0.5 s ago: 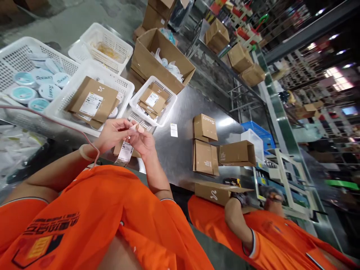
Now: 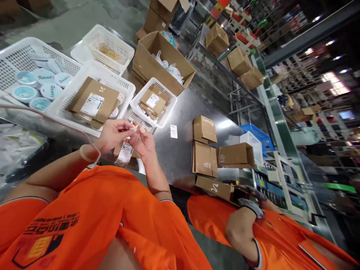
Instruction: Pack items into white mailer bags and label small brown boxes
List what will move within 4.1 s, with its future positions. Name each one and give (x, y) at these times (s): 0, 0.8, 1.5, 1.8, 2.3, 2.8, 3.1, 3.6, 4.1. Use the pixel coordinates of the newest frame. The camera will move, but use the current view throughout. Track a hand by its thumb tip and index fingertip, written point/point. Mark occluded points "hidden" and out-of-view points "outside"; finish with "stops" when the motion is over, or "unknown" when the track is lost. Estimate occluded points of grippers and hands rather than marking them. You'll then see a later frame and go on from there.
left hand: (139, 133)/(133, 132) (141, 130)/(133, 128) (130, 119)/(133, 131) (132, 125)/(130, 117) (136, 133)/(135, 128) (140, 134)/(136, 125) (140, 133)/(139, 126) (140, 132)/(140, 126) (142, 135)/(140, 129)
right hand: (134, 126)/(135, 123) (136, 122)/(147, 120) (133, 123)/(143, 125) (133, 119)/(143, 119) (128, 126)/(138, 126) unknown

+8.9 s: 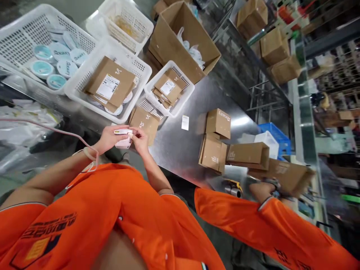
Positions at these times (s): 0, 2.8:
white shipping label strip: (123, 138) (113, 137)
left hand: (130, 136)/(128, 128) (115, 137)/(110, 127)
right hand: (126, 132)/(128, 130) (119, 142)/(122, 137)

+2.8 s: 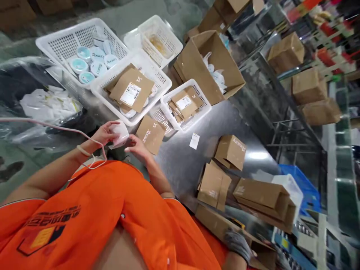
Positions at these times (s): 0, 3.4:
flat brown box: (150, 135) (164, 127)
right hand: (124, 142)/(127, 137) (171, 132)/(175, 125)

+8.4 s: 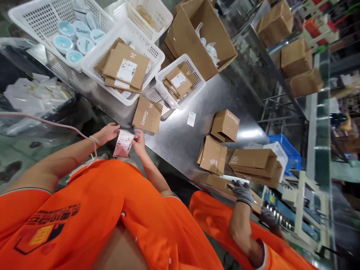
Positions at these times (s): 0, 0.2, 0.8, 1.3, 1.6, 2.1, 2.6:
white shipping label strip: (123, 144) (129, 144) (139, 141) (146, 127) (141, 140) (133, 132) (131, 136)
flat brown box: (147, 116) (147, 116) (147, 116) (147, 116) (147, 116) (150, 114) (158, 116)
left hand: (126, 124)/(121, 122) (133, 138)/(131, 130) (143, 136)/(140, 133) (149, 140)/(145, 140) (143, 146)/(135, 147) (137, 125)/(134, 125) (134, 124)/(134, 121)
right hand: (126, 136)/(132, 134) (131, 134)/(135, 134) (145, 132)/(145, 132) (153, 115)/(152, 115) (153, 115)/(156, 109) (142, 121)/(150, 113) (164, 121)/(171, 116)

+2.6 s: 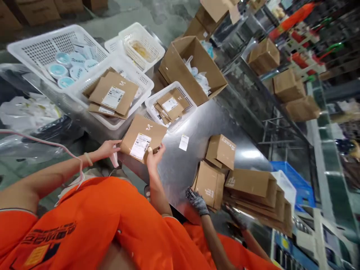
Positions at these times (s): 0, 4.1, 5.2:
flat brown box: (143, 140) (177, 99) (177, 99)
long white shipping label: hidden (109, 102) (95, 88)
left hand: (118, 147)/(120, 143) (30, 108)/(28, 105) unknown
right hand: (150, 146)/(159, 140) (115, 107)/(117, 102) unknown

